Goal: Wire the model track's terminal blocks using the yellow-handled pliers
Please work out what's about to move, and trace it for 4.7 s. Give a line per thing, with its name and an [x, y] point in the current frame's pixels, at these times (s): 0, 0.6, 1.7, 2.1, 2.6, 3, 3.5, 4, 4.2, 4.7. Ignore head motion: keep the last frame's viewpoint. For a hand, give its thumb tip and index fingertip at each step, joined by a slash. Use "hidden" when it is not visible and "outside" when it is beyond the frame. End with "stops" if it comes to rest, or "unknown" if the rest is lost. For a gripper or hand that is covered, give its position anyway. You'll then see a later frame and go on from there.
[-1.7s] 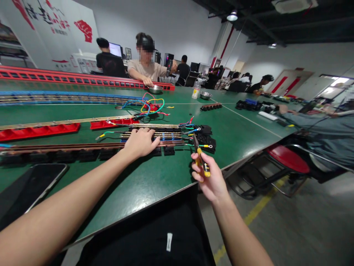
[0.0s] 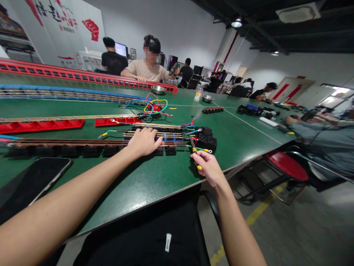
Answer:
right hand: [192, 154]/[193, 159] [182, 163]/[188, 163] [202, 151]/[198, 158] [194, 153]/[194, 157] [195, 153]/[192, 151] [189, 159]/[197, 157] [188, 163]/[194, 163] [186, 161]/[188, 160] [186, 160]/[188, 156] [191, 153]/[193, 158]

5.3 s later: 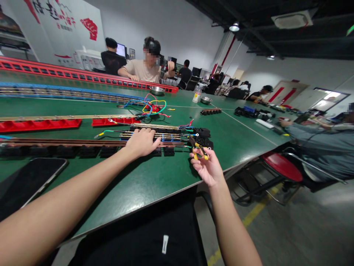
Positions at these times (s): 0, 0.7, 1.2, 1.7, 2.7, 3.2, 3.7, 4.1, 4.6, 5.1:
yellow-handled pliers: [197, 149] [200, 148] [199, 137] [197, 134] [189, 139] [186, 137] [185, 136] [185, 138] [187, 139] [191, 140]
black terminal block: [202, 132] [202, 132] [202, 132] [202, 132] [201, 121] [198, 120] [196, 117] [195, 115] [190, 111] [186, 109]
left hand: [161, 138]/[154, 136] [161, 138]/[154, 135] [160, 138]/[153, 136] [161, 138]/[153, 136] [160, 138]/[154, 128] stops
right hand: [203, 147]/[197, 152] [203, 146]/[196, 148] [206, 134]/[195, 135] [207, 129]/[193, 132] [185, 133]/[192, 141] [185, 133]/[191, 145] [178, 138]/[189, 151] [176, 142]/[188, 153] [179, 146]/[188, 152] [190, 149]/[196, 147]

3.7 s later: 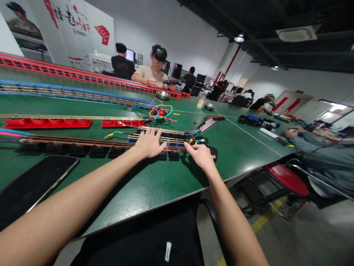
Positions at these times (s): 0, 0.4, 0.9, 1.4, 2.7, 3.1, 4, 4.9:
yellow-handled pliers: [192, 142] [191, 144] [193, 145] [197, 146] [211, 141] [212, 138] [214, 139] [216, 139]
black terminal block: [206, 125] [205, 123] [200, 119] [196, 117] [199, 120] [201, 122] [203, 132] [204, 138]
right hand: [185, 143]/[195, 157] [182, 147]/[193, 158] [185, 151]/[194, 158] [196, 155]/[202, 153] [214, 151]/[210, 138] [217, 147]/[210, 134] [216, 144]/[210, 134] [218, 142]/[210, 134]

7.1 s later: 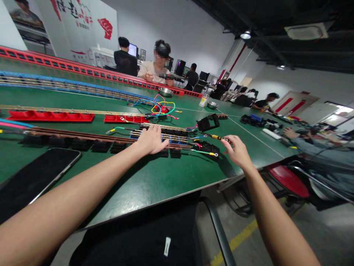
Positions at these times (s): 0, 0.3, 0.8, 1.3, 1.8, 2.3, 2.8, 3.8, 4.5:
yellow-handled pliers: [218, 138] [217, 140] [216, 142] [214, 142] [213, 141] [211, 139] [211, 138] [209, 141] [218, 146]
black terminal block: [208, 123] [208, 123] [208, 123] [208, 123] [208, 123] [208, 123] [212, 128] [207, 136] [206, 134]
right hand: [222, 141]/[221, 142] [219, 143]/[218, 143] [218, 145]/[217, 144] [216, 146]/[214, 147] [215, 144]/[213, 145] [212, 140]/[212, 141] [214, 133]/[212, 139] [216, 132]/[214, 140] [228, 145]/[222, 148]

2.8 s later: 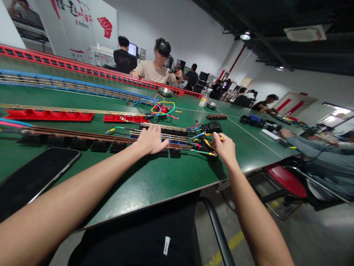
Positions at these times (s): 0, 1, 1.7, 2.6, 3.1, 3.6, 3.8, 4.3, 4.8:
yellow-handled pliers: [211, 138] [209, 141] [217, 146] [203, 136] [208, 136] [203, 136] [202, 136] [201, 137] [198, 138]
black terminal block: [211, 128] [207, 136] [205, 134] stops
right hand: [213, 133]/[211, 139] [215, 132]/[213, 140] [228, 145]/[222, 148] [206, 132]/[204, 136] [209, 132]/[209, 133] [201, 138]/[206, 137] [200, 138]/[205, 138] [197, 142]/[202, 142] [198, 146]/[198, 143]

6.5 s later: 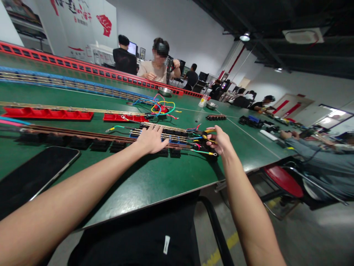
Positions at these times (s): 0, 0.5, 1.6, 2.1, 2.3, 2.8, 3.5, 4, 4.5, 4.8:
yellow-handled pliers: [208, 135] [210, 136] [223, 163] [217, 163] [216, 163] [211, 165] [203, 153] stops
green wire with yellow ring terminal: [206, 153] [206, 153] [206, 153] [207, 154] [207, 154] [212, 152] [207, 144] stops
left hand: [169, 139]/[162, 127] [169, 139]/[163, 128] [169, 139]/[164, 131] [170, 140]/[164, 132] [170, 140]/[164, 133] [170, 140]/[164, 132] [168, 135]/[161, 132] [178, 144]/[173, 135] stops
right hand: [214, 124]/[208, 129] [211, 126]/[208, 129] [229, 162]/[220, 156] [224, 158]/[214, 155] [225, 158]/[212, 156] [210, 168]/[207, 161] [199, 163]/[203, 152] [200, 162]/[203, 153] [199, 161]/[204, 153] [202, 160]/[205, 152]

